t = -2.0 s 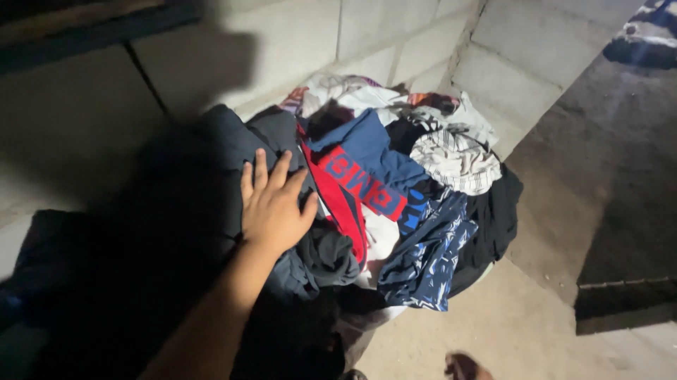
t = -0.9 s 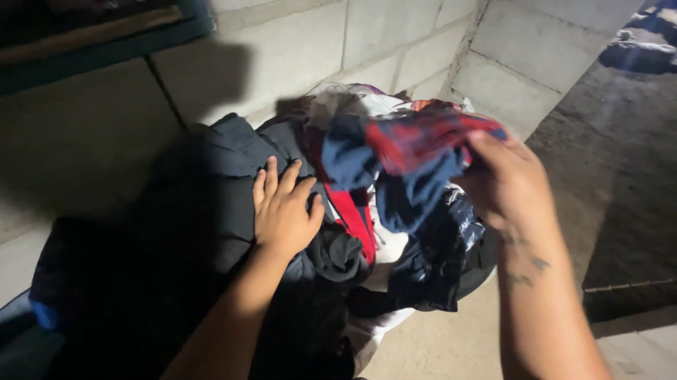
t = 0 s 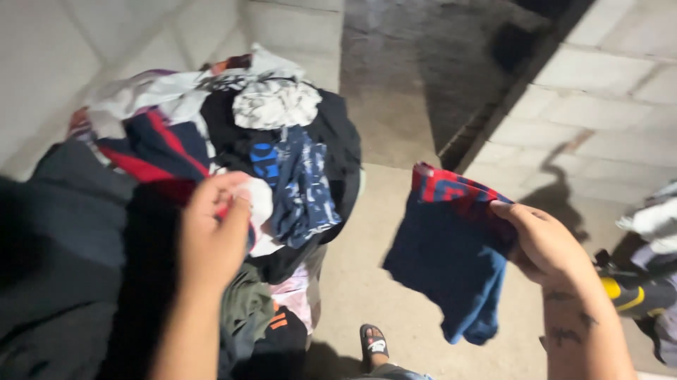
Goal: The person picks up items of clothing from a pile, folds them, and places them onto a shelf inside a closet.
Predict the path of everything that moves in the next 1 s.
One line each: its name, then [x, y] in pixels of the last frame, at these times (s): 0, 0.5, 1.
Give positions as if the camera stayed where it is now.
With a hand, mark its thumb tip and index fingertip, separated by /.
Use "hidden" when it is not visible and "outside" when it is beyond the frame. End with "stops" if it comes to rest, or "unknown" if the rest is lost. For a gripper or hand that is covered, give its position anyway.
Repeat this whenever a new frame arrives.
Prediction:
blue boxer briefs with red waistband: [453, 251] [419, 264] [186, 198]
left hand: [242, 195]/[245, 180] [422, 238]/[430, 209] [41, 226]/[59, 209]
right hand: [495, 204]/[492, 216] [472, 239]/[424, 220] [412, 226]/[393, 227]

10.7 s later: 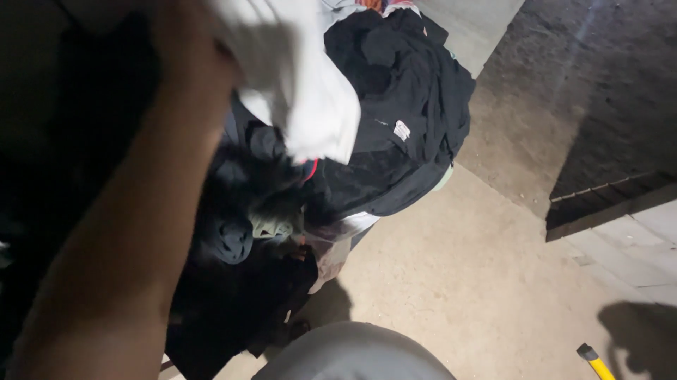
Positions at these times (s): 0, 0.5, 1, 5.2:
white T-shirt: [291, 74] [241, 85] [239, 79] hidden
left hand: [241, 14]/outside [226, 79]/[226, 72] [224, 86]/[224, 77] unknown

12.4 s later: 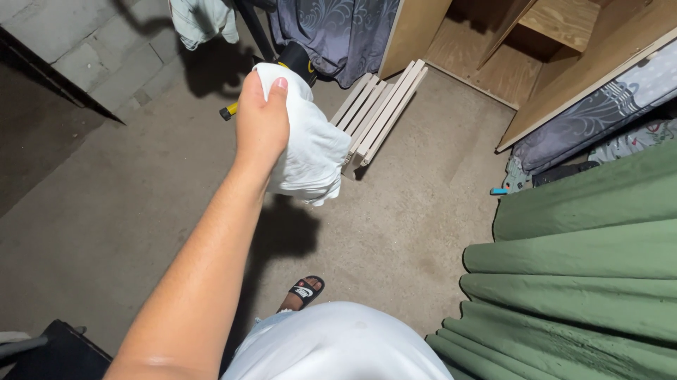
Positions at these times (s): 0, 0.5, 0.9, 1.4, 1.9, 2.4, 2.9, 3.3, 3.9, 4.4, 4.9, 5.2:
white T-shirt: [305, 142] [317, 128] [334, 147] [403, 213] [398, 225] [410, 311] [406, 283] [386, 208] [417, 244] [441, 296] [405, 230] [429, 232]
left hand: [276, 83]/[280, 79] [287, 68]/[290, 61] [313, 87]/[311, 80] [380, 137]/[376, 139] [382, 163]/[383, 162] [443, 287]/[425, 235] [376, 194]/[392, 205] [338, 136]/[343, 137] [290, 146]/[294, 152] [349, 264]/[345, 267] [349, 210]/[362, 207] [304, 128]/[349, 135]

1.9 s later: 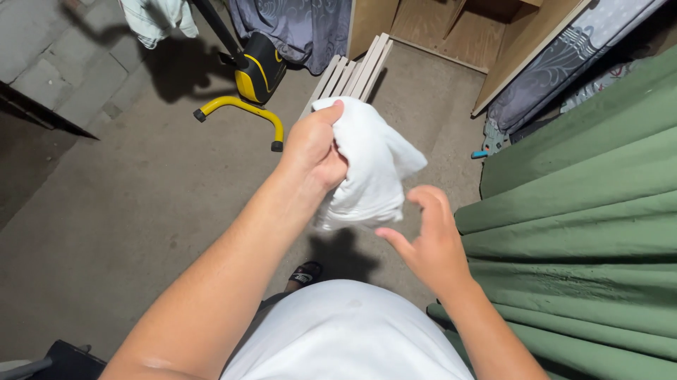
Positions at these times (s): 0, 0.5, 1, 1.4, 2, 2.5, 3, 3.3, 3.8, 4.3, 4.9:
white T-shirt: [367, 164] [383, 231] [378, 211] [349, 142] [385, 176] [422, 234] [380, 177] [397, 165] [375, 183] [358, 184] [370, 213]
left hand: [340, 101]/[345, 106] [406, 196]/[391, 165] [338, 130]/[354, 138] [282, 60]/[290, 64] [246, 91]/[251, 98] [332, 221]/[329, 225] [321, 163]/[335, 161] [259, 76]/[307, 83] [226, 89]/[266, 96] [215, 91]/[249, 93] [246, 169]/[245, 168]
right hand: [382, 227]/[410, 203] [434, 178]/[416, 178] [427, 201]/[427, 187] [485, 201]/[477, 202] [555, 198]/[543, 198] [501, 195]/[499, 191] [439, 226]/[429, 224] [542, 223]/[518, 205] [537, 188]/[518, 190] [514, 199]/[508, 199] [491, 248]/[485, 247]

